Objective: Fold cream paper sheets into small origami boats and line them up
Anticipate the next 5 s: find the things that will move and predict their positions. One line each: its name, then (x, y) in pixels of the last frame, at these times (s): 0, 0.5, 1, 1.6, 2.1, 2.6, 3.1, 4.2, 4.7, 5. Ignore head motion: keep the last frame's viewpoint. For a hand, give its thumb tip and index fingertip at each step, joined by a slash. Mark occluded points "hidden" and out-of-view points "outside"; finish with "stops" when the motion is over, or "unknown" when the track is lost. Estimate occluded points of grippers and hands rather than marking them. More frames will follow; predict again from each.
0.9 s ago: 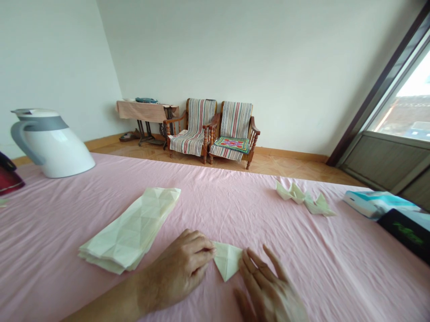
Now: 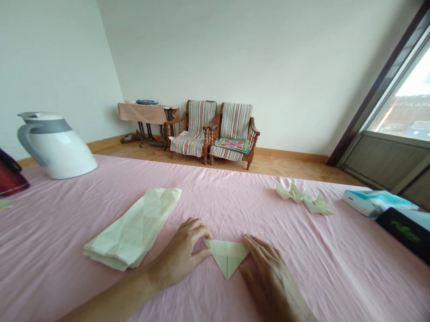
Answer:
folded cream origami paper: (227, 257) (226, 254) (226, 250) (236, 240) (239, 248) (241, 255) (237, 256) (239, 254) stops
left hand: (209, 250)/(212, 245) (209, 240)/(213, 248) (210, 236)/(223, 237) (240, 244)/(233, 217) (235, 246)/(235, 220) (226, 252)/(235, 223) (220, 254)/(235, 253) (235, 270)/(238, 272) (234, 279)/(231, 284) (232, 277)/(235, 283)
right hand: (248, 263)/(245, 239) (255, 257)/(246, 262) (241, 272)/(236, 268) (240, 264)/(235, 257) (243, 255)/(239, 251) (249, 247)/(248, 247) (254, 253)/(240, 250) (249, 268)/(241, 284) (250, 274)/(237, 285) (251, 279)/(239, 291)

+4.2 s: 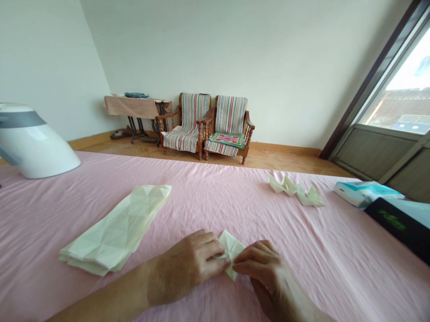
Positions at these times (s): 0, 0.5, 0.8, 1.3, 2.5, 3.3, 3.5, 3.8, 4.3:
folded cream origami paper: (230, 251) (230, 250) (230, 250) (230, 252) (228, 251) (227, 254) (227, 254) (225, 267) (227, 267)
left hand: (225, 269)/(229, 270) (224, 279)/(221, 284) (221, 276)/(225, 282) (218, 270)/(231, 270) (215, 272)/(231, 264) (220, 265)/(224, 261) (222, 261)/(223, 265) (218, 266)/(216, 277) (215, 258)/(212, 265)
right hand: (240, 266)/(231, 283) (240, 272)/(227, 284) (241, 277)/(229, 290) (245, 265)/(232, 256) (234, 278)/(226, 272) (240, 269)/(226, 259) (240, 260)/(227, 254) (234, 269)/(225, 271) (240, 255)/(240, 265)

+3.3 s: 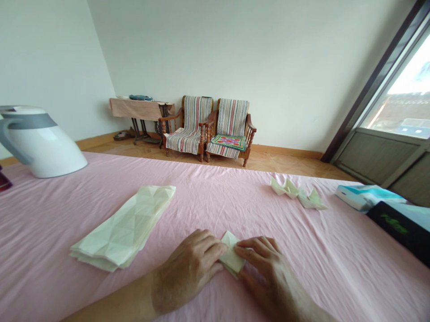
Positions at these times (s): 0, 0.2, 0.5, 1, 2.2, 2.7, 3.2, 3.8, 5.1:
folded cream origami paper: (230, 253) (231, 253) (228, 266) (231, 266) (230, 267) (233, 274) (233, 274) (233, 273) (229, 272)
left hand: (224, 264)/(228, 260) (226, 260)/(227, 264) (222, 264)/(220, 275) (219, 257)/(216, 263) (220, 267)/(220, 267) (223, 266)/(216, 267) (223, 262)/(216, 264) (220, 260)/(216, 262) (226, 258)/(238, 262)
right hand: (243, 269)/(230, 258) (243, 260)/(230, 254) (238, 268)/(229, 270) (243, 255)/(243, 265) (240, 262)/(240, 268) (239, 256)/(246, 270) (241, 255)/(248, 269) (242, 255)/(248, 269) (242, 274)/(230, 264)

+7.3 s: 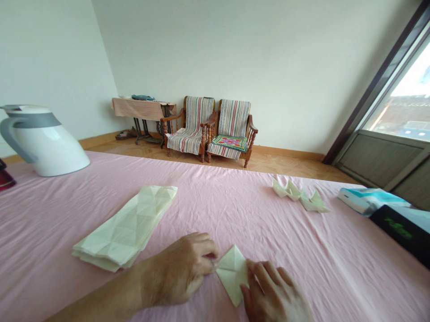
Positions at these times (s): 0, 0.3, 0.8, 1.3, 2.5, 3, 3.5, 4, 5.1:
folded cream origami paper: (233, 273) (234, 272) (235, 276) (233, 270) (238, 258) (238, 257) (233, 269) (235, 272) (232, 261)
left hand: (206, 272)/(215, 286) (206, 271)/(218, 273) (220, 278)/(216, 270) (217, 259)/(214, 261) (219, 266)/(234, 263) (225, 260)/(228, 260) (227, 273)/(225, 279) (229, 270)/(220, 286) (218, 267)/(214, 272)
right hand: (249, 278)/(245, 278) (250, 279)/(246, 279) (249, 274)/(246, 267) (248, 271)/(247, 270) (247, 272)/(236, 258) (254, 258)/(245, 259) (248, 266)/(239, 268) (243, 272)/(236, 269) (246, 263)/(250, 272)

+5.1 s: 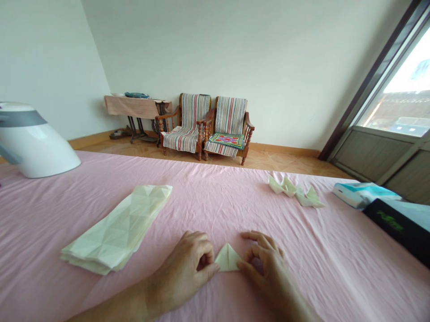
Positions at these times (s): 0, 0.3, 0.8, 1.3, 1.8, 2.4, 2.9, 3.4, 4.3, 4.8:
left hand: (213, 266)/(209, 271) (212, 265)/(209, 271) (213, 264)/(208, 269) (214, 266)/(212, 265) (220, 265)/(227, 265) (213, 267)/(229, 250) (214, 264)/(227, 257) (221, 269)/(234, 249) (219, 264)/(229, 262) (225, 267)/(227, 274)
right hand: (242, 260)/(246, 270) (241, 257)/(245, 267) (239, 256)/(244, 266) (240, 256)/(244, 267) (241, 257)/(244, 266) (237, 261)/(243, 268) (237, 261)/(239, 265) (232, 263)/(234, 264) (234, 257)/(241, 268) (233, 257)/(241, 269)

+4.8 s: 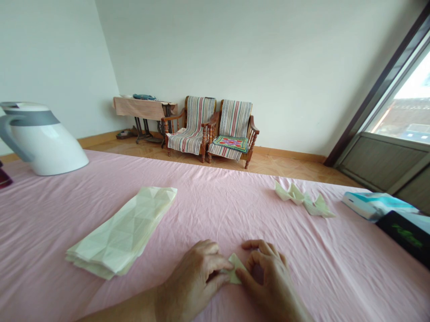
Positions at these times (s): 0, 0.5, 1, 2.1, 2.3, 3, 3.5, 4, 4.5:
folded cream origami paper: (234, 269) (235, 269) (237, 270) (238, 270) (235, 266) (233, 269) (230, 269) (232, 257) (239, 248)
left hand: (231, 277)/(234, 285) (230, 277)/(229, 290) (230, 282)/(240, 283) (234, 300)/(238, 282) (233, 298)/(239, 281) (216, 294)/(222, 292) (216, 282)/(220, 277) (229, 267)/(224, 270) (236, 259)/(236, 250)
right hand: (239, 266)/(248, 280) (241, 267)/(249, 275) (259, 262)/(251, 261) (265, 291)/(252, 282) (258, 296)/(239, 285) (250, 293)/(236, 286) (243, 276)/(233, 266) (243, 267)/(234, 271) (243, 258)/(241, 265)

